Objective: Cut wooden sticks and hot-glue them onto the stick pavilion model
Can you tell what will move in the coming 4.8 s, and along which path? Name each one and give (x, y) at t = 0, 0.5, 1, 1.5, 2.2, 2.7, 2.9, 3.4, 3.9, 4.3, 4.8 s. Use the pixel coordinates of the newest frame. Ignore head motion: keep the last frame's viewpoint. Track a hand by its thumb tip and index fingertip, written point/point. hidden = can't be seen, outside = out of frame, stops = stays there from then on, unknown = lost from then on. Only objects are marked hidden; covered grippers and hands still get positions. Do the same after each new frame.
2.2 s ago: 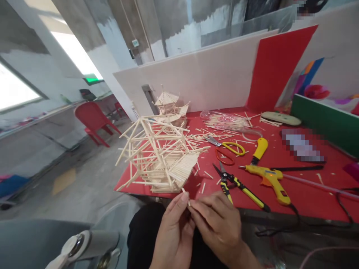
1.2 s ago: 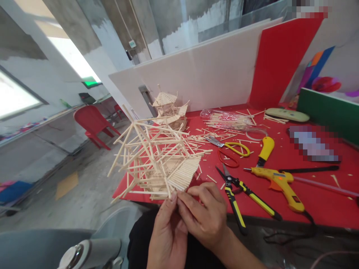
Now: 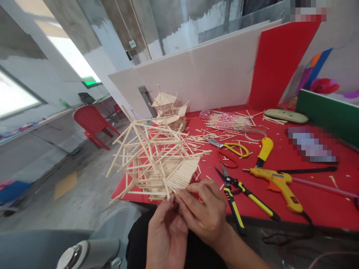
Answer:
yellow hot glue gun: (278, 181) (278, 181) (278, 181) (278, 181) (278, 181) (278, 181) (274, 180) (318, 186) (211, 190) (169, 178) (157, 177)
short wooden stick: (174, 191) (173, 192) (197, 204) (205, 212) (198, 222) (189, 217) (186, 215) (179, 205) (150, 208) (131, 212) (132, 207)
left hand: (174, 198)/(174, 194) (174, 200)/(173, 195) (201, 212)/(197, 208) (211, 218)/(210, 216) (203, 231)/(203, 223) (196, 228)/(194, 215) (192, 228)/(188, 212) (183, 209)/(183, 209) (154, 211)/(153, 209) (131, 221)/(138, 215) (131, 213)/(138, 211)
right hand: (183, 197)/(177, 189) (183, 198)/(177, 189) (209, 220)/(207, 215) (248, 210)/(242, 205) (207, 225)/(203, 227) (270, 190)/(277, 191) (280, 198)/(281, 193) (284, 194)/(285, 186) (188, 210)/(212, 204) (168, 191)/(178, 185) (165, 188)/(165, 178)

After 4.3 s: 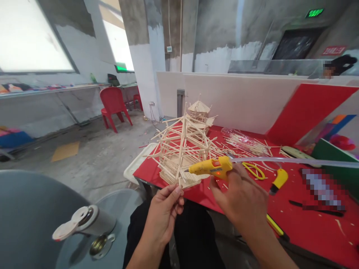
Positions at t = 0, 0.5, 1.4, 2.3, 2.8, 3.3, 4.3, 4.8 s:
yellow hot glue gun: (216, 167) (203, 164) (201, 163) (200, 164) (200, 164) (199, 163) (195, 162) (194, 162)
left hand: (184, 188)/(181, 187) (184, 182)/(180, 185) (182, 180)/(180, 183) (183, 184)/(179, 187) (183, 184)/(179, 187) (182, 184)/(179, 187) (182, 193)/(183, 192) (183, 194)/(184, 193)
right hand: (216, 176)/(224, 174) (211, 173)/(213, 166) (211, 172)/(212, 163) (212, 173)/(211, 161) (211, 173)/(211, 163) (211, 172)/(210, 164) (210, 168)/(206, 159) (208, 167)/(206, 160)

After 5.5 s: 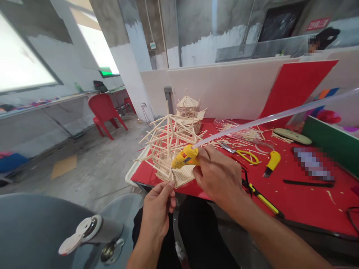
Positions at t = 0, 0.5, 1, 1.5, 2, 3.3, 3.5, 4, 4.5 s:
yellow hot glue gun: (186, 157) (186, 159) (191, 159) (191, 159) (189, 160) (193, 163) stops
left hand: (176, 181)/(173, 189) (176, 179)/(174, 188) (176, 175)/(174, 185) (177, 175)/(175, 185) (180, 181)/(175, 181) stops
right hand: (201, 164)/(197, 154) (200, 164)/(196, 155) (205, 164)/(202, 154) (206, 165)/(202, 153) (202, 166)/(198, 152) (206, 169)/(202, 155) stops

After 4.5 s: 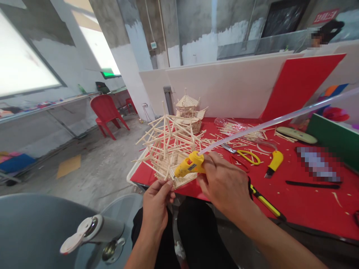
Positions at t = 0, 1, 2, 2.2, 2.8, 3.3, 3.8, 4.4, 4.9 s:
yellow hot glue gun: (191, 164) (192, 166) (191, 165) (191, 165) (188, 160) (277, 169) (304, 183) (294, 188) (298, 194)
left hand: (174, 182)/(170, 182) (174, 182)/(170, 182) (174, 182)/(169, 182) (174, 182)/(169, 182) (171, 181)/(167, 182) (193, 198)/(188, 205) (220, 187)/(219, 190) (211, 174)/(214, 173) (228, 192)/(225, 201)
right hand: (203, 171)/(201, 156) (206, 172)/(202, 158) (204, 171)/(201, 157) (204, 170)/(201, 157) (199, 167)/(200, 155) (276, 184)/(282, 186) (308, 190)/(311, 197) (301, 195)/(305, 203) (223, 184)/(219, 194)

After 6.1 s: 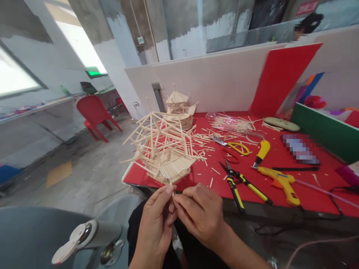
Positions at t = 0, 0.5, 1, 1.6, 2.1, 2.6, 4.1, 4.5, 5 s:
black and yellow snips: (236, 180) (236, 180) (248, 200) (218, 204) (226, 216) (227, 219) (212, 207) (214, 208) (221, 167)
short wooden stick: (172, 189) (201, 179) (204, 182) (208, 197) (218, 201) (221, 204) (194, 192) (194, 192) (207, 184)
left hand: (175, 188)/(174, 190) (206, 182)/(201, 181) (208, 184)/(205, 186) (208, 194)/(212, 197) (217, 204)/(224, 207) (219, 209)/(229, 212) (193, 191)/(193, 193) (196, 192)/(196, 195) (202, 181)/(204, 183)
right hand: (180, 203)/(175, 199) (241, 199)/(251, 180) (238, 217)/(232, 196) (225, 232)/(219, 195) (229, 251)/(217, 212) (227, 251)/(217, 215) (222, 232)/(219, 201) (224, 229)/(221, 200) (225, 162)/(234, 154)

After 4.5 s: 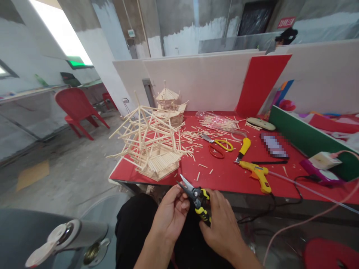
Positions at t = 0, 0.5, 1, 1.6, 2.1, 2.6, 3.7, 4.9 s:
black and yellow snips: (198, 199) (206, 162) stops
scissors with red and yellow handles: (218, 146) (218, 146) (211, 140) (223, 137) (208, 189) (208, 191) (210, 140) (202, 141)
short wooden stick: (179, 185) (192, 177) (189, 174) (187, 170) (182, 174) (181, 173) (173, 187) (145, 174)
left hand: (182, 185)/(181, 187) (188, 175)/(189, 176) (186, 173)/(186, 172) (184, 168)/(186, 170) (188, 176)/(186, 176) (189, 178)/(186, 177) (174, 180)/(172, 183) (142, 175)/(145, 178)
right hand: (207, 218)/(205, 192) (210, 157)/(219, 151) (211, 146)/(214, 141) (216, 145)/(222, 135) (204, 198)/(201, 178) (203, 201)/(200, 181) (210, 143)/(215, 141) (151, 180)/(148, 175)

